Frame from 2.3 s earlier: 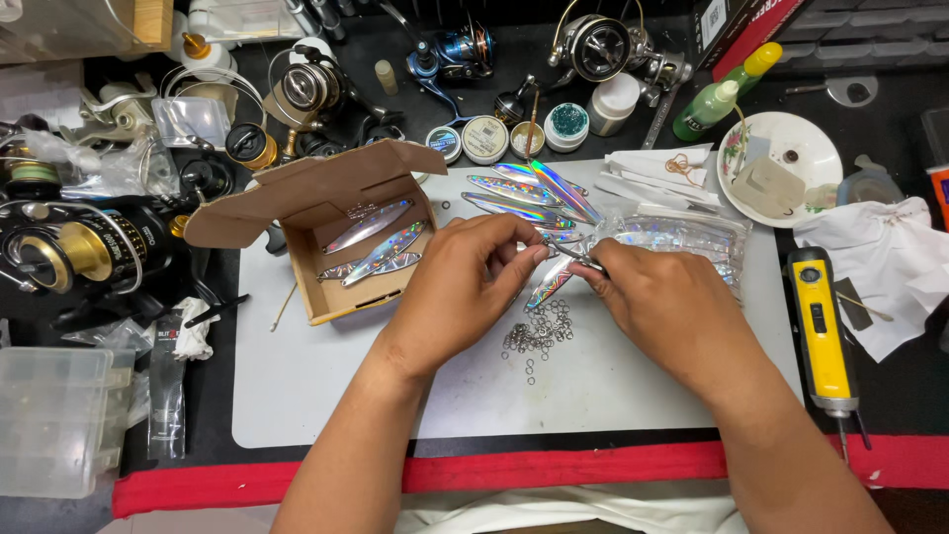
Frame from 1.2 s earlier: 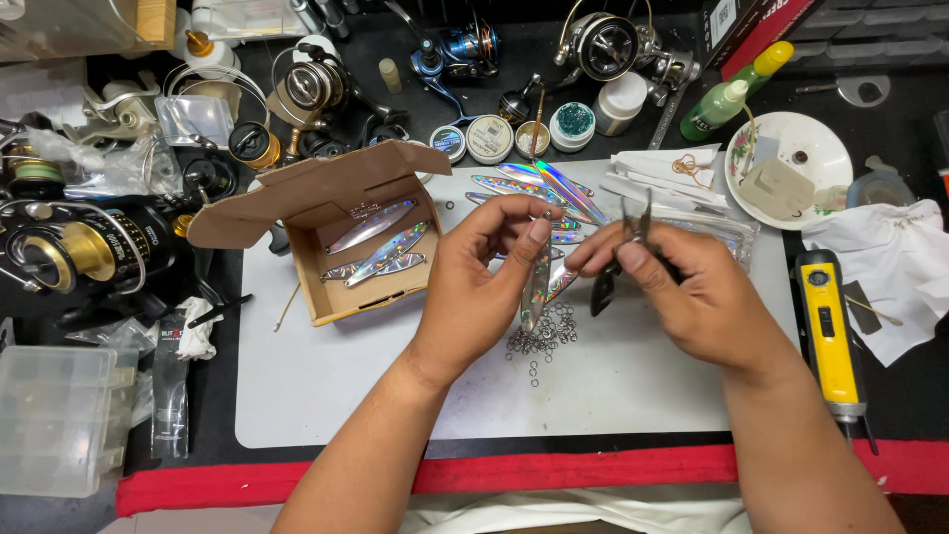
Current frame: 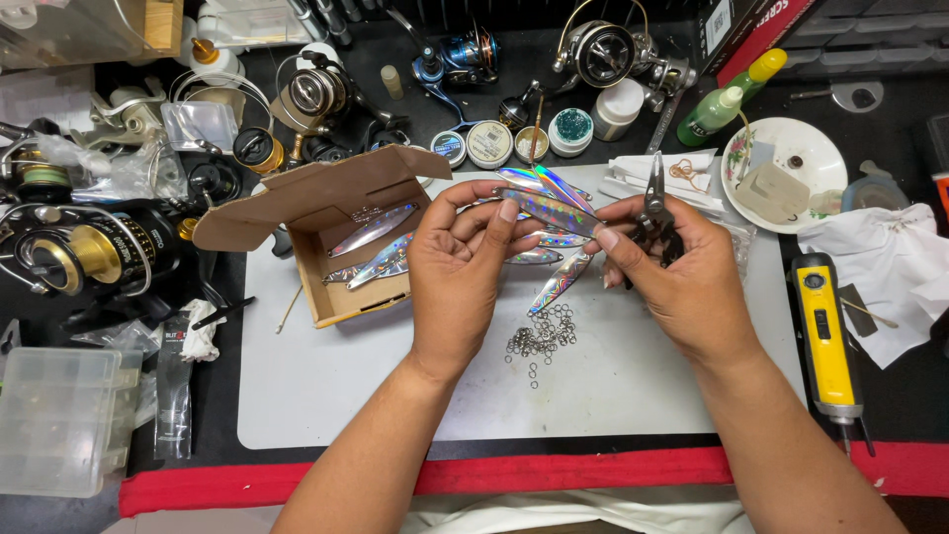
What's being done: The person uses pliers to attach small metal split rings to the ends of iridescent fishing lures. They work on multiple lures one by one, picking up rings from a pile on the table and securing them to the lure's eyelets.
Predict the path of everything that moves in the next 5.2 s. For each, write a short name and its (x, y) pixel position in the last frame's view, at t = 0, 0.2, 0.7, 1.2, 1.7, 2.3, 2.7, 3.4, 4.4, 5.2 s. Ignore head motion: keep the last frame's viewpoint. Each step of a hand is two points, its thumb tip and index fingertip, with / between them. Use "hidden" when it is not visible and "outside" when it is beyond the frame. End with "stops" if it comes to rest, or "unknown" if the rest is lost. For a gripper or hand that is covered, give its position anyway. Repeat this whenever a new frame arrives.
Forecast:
black-handled split ring pliers: (654, 217) (655, 217) (662, 224) (650, 258) (638, 247) (627, 214) (628, 220) (653, 203) (660, 199) (647, 205)
iridescent fishing lure: (550, 212) (554, 211) (544, 206) (541, 208) (516, 208) (444, 218) (400, 248) (386, 256) stops
left hand: (510, 207)/(503, 194) (507, 204)/(497, 191) (492, 199)/(480, 187) (508, 209)/(527, 200) (519, 209)/(540, 177) (430, 231)/(442, 219) (361, 261)/(377, 250) (555, 259)/(534, 279) (541, 316)/(540, 304) (553, 328)/(546, 326)
right hand: (601, 236)/(603, 214) (597, 242)/(599, 209) (603, 234)/(611, 217) (606, 245)/(614, 239) (609, 236)/(608, 231) (606, 227)/(590, 226) (606, 229)/(589, 212) (639, 210)/(612, 190) (655, 194)/(608, 192) (641, 208)/(594, 205)

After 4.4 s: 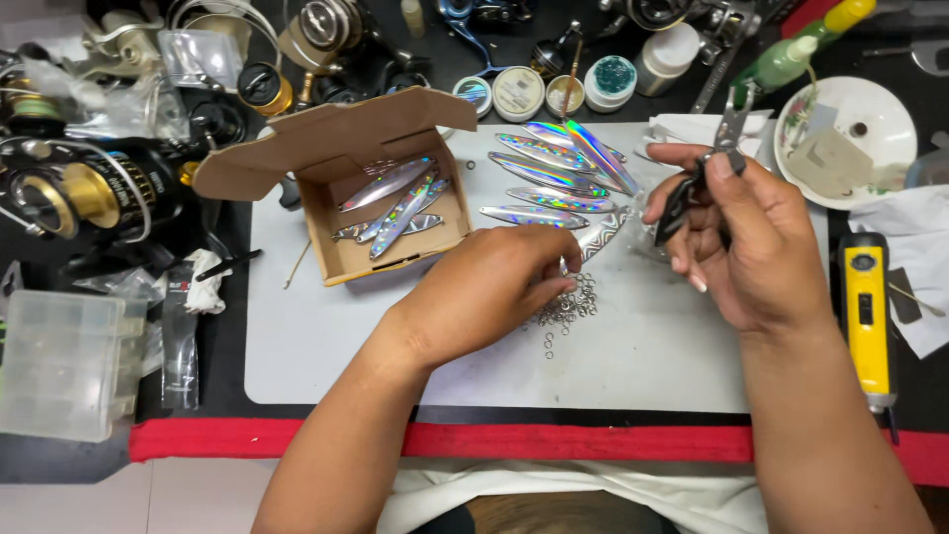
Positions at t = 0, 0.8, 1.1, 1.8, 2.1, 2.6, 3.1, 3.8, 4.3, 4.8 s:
black-handled split ring pliers: (718, 163) (703, 169) (681, 192) (620, 231) (620, 237) (612, 250) (610, 249) (602, 253) (610, 249) (686, 190)
small metal split ring: hidden hidden (595, 220) (580, 194) (583, 198) (587, 211) (591, 214) (585, 212) (592, 208) (675, 129)
left hand: (570, 286)/(570, 274) (580, 299)/(572, 297) (592, 219)/(583, 214) (571, 197)/(572, 185) (571, 207)/(572, 194) (577, 222)/(570, 208) (581, 224)/(576, 210) (576, 220)/(563, 214) (582, 211)/(580, 200) (560, 238)/(558, 221)
right hand: (714, 157)/(655, 153) (697, 172)/(640, 167) (672, 198)/(618, 198) (612, 247)/(593, 281) (611, 253)/(594, 282) (609, 271)/(596, 279) (610, 271)/(603, 295) (595, 274)/(606, 303) (597, 268)/(610, 296) (664, 205)/(667, 249)

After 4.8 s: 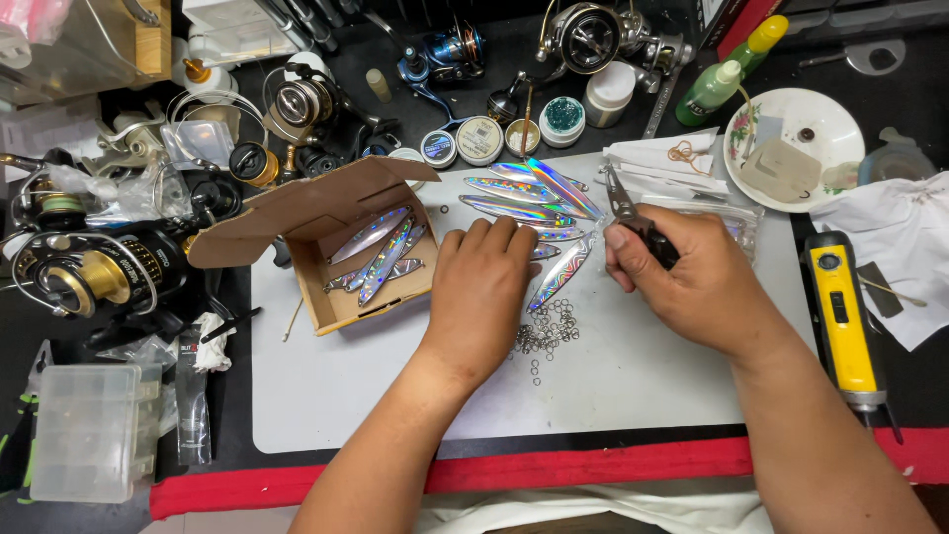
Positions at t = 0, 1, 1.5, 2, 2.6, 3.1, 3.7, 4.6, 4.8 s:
black-handled split ring pliers: (627, 217) (615, 222) (619, 222) (616, 222) (605, 242) (572, 255) (573, 255) (565, 254) (564, 257)
iridescent fishing lure: (541, 251) (540, 249) (539, 248) (532, 265) (499, 313) (426, 278) (432, 286) (407, 291) (397, 295)
small metal split ring: (608, 163) (594, 175) (595, 176) (597, 176) (591, 189) (553, 221) (550, 231) (536, 236) (533, 238)
left hand: (532, 269)/(526, 253) (510, 255)/(515, 248) (514, 256)/(519, 245) (551, 262)/(554, 249) (579, 259)/(574, 280) (495, 222)/(517, 269) (510, 239)/(543, 259) (499, 236)/(530, 265) (493, 235)/(526, 268)
right hand: (609, 232)/(620, 271) (595, 228)/(609, 275) (596, 226)/(610, 276) (593, 236)/(610, 281) (577, 251)/(576, 279) (564, 264)/(572, 289) (567, 265)/(573, 273) (565, 264)/(568, 260) (563, 266)/(568, 262)

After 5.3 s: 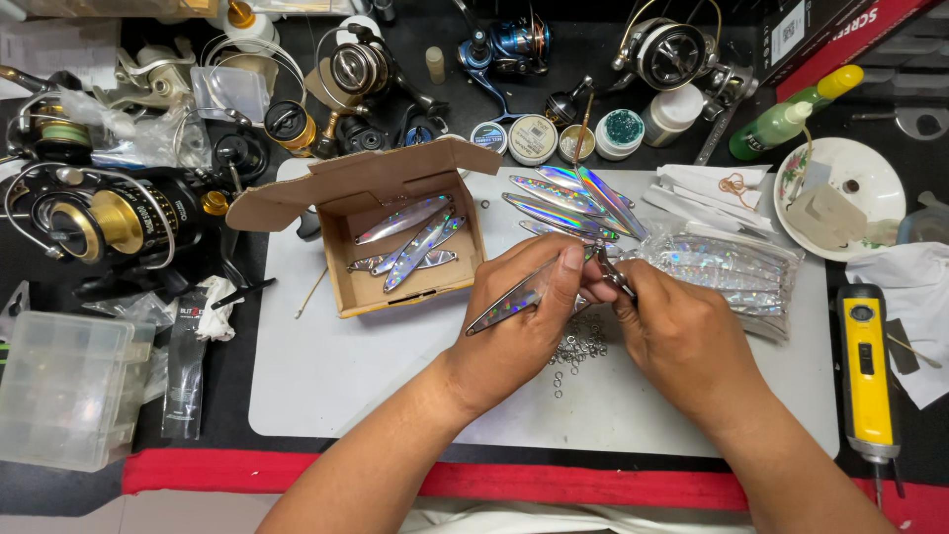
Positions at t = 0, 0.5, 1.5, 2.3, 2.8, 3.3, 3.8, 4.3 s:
black-handled split ring pliers: (614, 276) (607, 278) (611, 278) (630, 313) (625, 285) (629, 295) (621, 288) (618, 287)
iridescent fishing lure: (516, 300) (540, 313) (524, 286) (520, 263) (516, 280) stops
small metal split ring: (599, 248) (596, 254) (598, 250) (607, 267) (604, 250) (611, 255) (602, 247) (600, 251)
left hand: (577, 239)/(599, 282) (596, 254)/(604, 265) (595, 250)/(593, 241) (595, 266)/(592, 264) (596, 254)/(585, 244) (601, 260)/(589, 245) (592, 257)/(584, 246) (593, 257)/(581, 242)
right hand: (614, 289)/(621, 283) (623, 298)/(629, 280) (615, 294)/(622, 278) (624, 341)/(597, 360) (610, 292)/(622, 332) (613, 297)/(631, 339) (612, 295)/(605, 342) (605, 298)/(611, 313)

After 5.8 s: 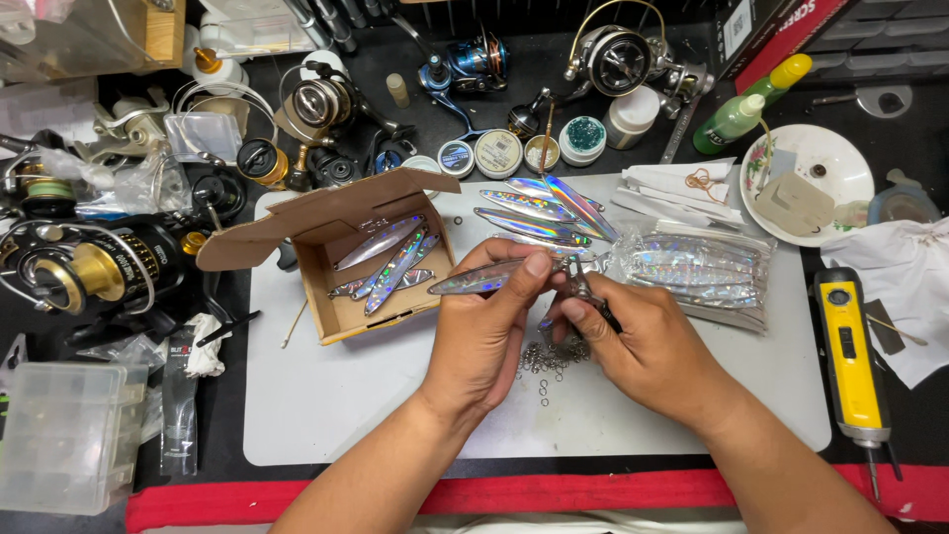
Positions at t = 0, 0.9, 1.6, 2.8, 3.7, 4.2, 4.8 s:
iridescent fishing lure: (485, 279) (490, 271) (505, 313) (493, 324) (474, 291) (488, 311) (480, 288)
left hand: (550, 254)/(542, 249) (543, 259)/(539, 254) (563, 272)/(543, 260) (553, 271)/(538, 266) (541, 262)/(527, 259) (557, 268)/(540, 254) (548, 275)/(538, 267)
right hand: (563, 294)/(560, 319) (570, 309)/(576, 360) (590, 296)/(608, 296) (584, 300)/(601, 302) (564, 296)/(569, 348) (579, 296)/(599, 293) (564, 308)/(567, 359)

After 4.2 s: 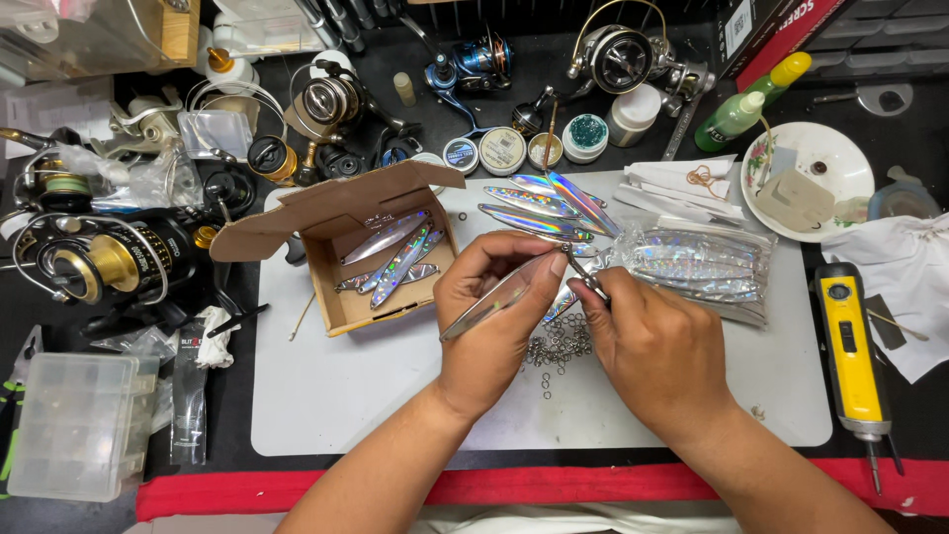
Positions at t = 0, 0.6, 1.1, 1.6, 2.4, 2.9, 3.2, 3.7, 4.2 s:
black-handled split ring pliers: (587, 279) (582, 293) (586, 279) (594, 279) (588, 296) (590, 290) (594, 281) (590, 301) (590, 280)
iridescent fishing lure: (494, 303) (486, 280) (492, 308) (487, 292) (483, 290) (476, 302) (503, 310) (491, 282) (510, 325)
small metal split ring: (568, 252) (563, 260) (565, 252) (567, 252) (574, 268) (569, 262) (574, 257) (568, 272) (572, 255)
left hand: (561, 260)/(544, 247) (552, 267)/(542, 260) (558, 263)/(542, 255) (559, 260)/(545, 251) (560, 269)/(541, 261) (555, 270)/(540, 261) (569, 270)/(554, 259) (557, 276)/(542, 268) (570, 274)/(554, 269)
right hand: (582, 289)/(602, 287) (568, 299)/(570, 349) (586, 289)/(602, 292) (589, 288)/(608, 301) (575, 298)/(577, 330) (574, 293)/(584, 339) (592, 289)/(611, 291) (571, 311)/(577, 366) (586, 290)/(603, 305)

